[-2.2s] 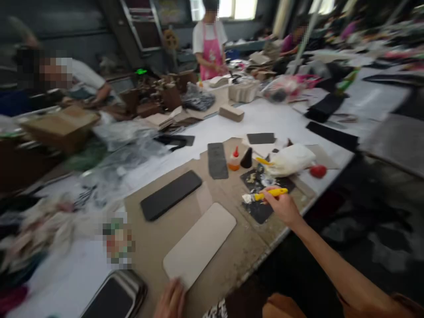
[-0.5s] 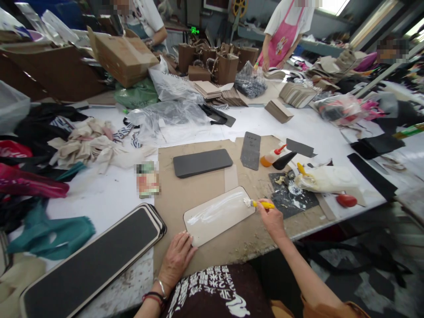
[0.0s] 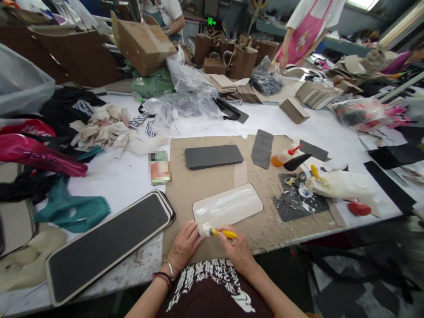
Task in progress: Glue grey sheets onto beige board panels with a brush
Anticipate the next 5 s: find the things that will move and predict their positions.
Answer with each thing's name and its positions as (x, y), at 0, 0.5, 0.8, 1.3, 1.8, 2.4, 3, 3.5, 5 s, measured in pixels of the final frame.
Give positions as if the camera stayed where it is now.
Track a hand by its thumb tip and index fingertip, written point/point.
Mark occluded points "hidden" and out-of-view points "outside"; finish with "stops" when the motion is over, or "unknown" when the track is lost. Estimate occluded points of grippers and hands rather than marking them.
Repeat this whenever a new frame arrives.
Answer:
yellow-handled glue brush: (220, 232) (263, 217) (216, 240) (219, 221) (256, 193) (243, 211) (218, 223) (268, 212) hidden
right hand: (222, 233)/(217, 232) (259, 218)/(256, 214) (216, 244)/(208, 238) (216, 221)/(213, 218) (256, 191)/(255, 192) (242, 211)/(238, 210) (218, 222)/(215, 222) (265, 211)/(263, 212) unknown

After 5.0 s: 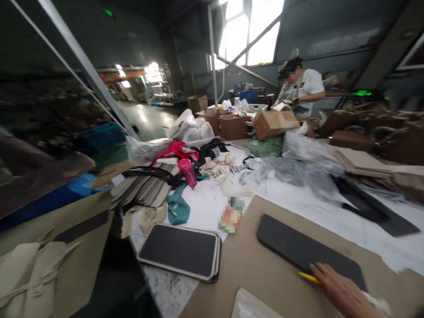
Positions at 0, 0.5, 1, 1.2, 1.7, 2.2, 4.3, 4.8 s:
yellow-handled glue brush: hidden (334, 289) (334, 276) outside outside outside outside outside
grey rounded sheet: (308, 250) (308, 250) (301, 244) (287, 265) (266, 295) (246, 294) outside outside
grey rounded sheet: hidden hidden hidden (300, 245) (320, 292) (328, 257) (295, 265) (295, 265)

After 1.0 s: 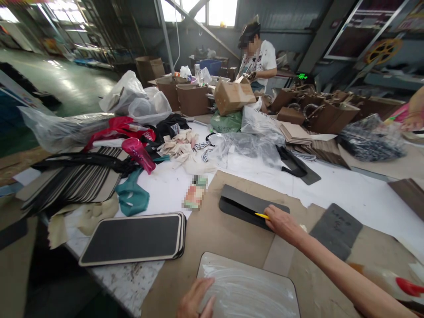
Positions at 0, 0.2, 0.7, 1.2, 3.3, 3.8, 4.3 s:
yellow-handled glue brush: (272, 219) (265, 255) (321, 306) (314, 243) (301, 308) (305, 312) (310, 316)
grey rounded sheet: (252, 202) (241, 222) (224, 251) (207, 257) (245, 297) (246, 295) (242, 297)
grey rounded sheet: hidden (250, 204) (261, 235) (269, 208) (246, 219) stops
left hand: (214, 297)/(216, 282) (235, 251)/(239, 247) (226, 257)/(225, 243) (206, 264)/(206, 247) (203, 286)/(199, 295) (199, 284)/(198, 286) (199, 279)/(195, 289)
right hand: (268, 219)/(267, 219) (263, 247)/(262, 255) (306, 292)/(307, 310) (302, 242)/(306, 244) (295, 307)/(296, 311) (297, 312)/(302, 315) (292, 312)/outside

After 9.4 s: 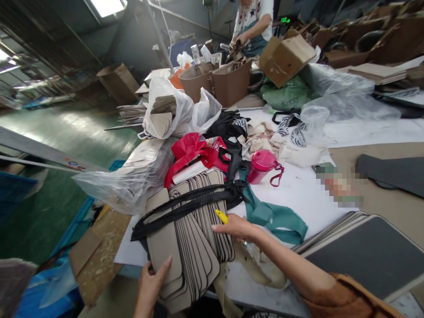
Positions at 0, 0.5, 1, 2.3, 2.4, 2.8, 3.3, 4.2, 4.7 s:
yellow-handled glue brush: (224, 218) (192, 232) (171, 238) (177, 232) (177, 232) (179, 232) (179, 231) (181, 230) (215, 221)
stack of black-edged beige panels: (189, 237) (189, 238) (165, 247) (159, 254) (159, 254) (159, 253) (159, 252) (160, 253) (178, 241)
right hand: (212, 226)/(222, 228) (184, 247)/(193, 240) (160, 255)/(176, 244) (167, 249)/(182, 249) (167, 249)/(183, 249) (168, 248)/(184, 250) (169, 248)/(184, 251) (170, 246)/(187, 247) (208, 234)/(220, 232)

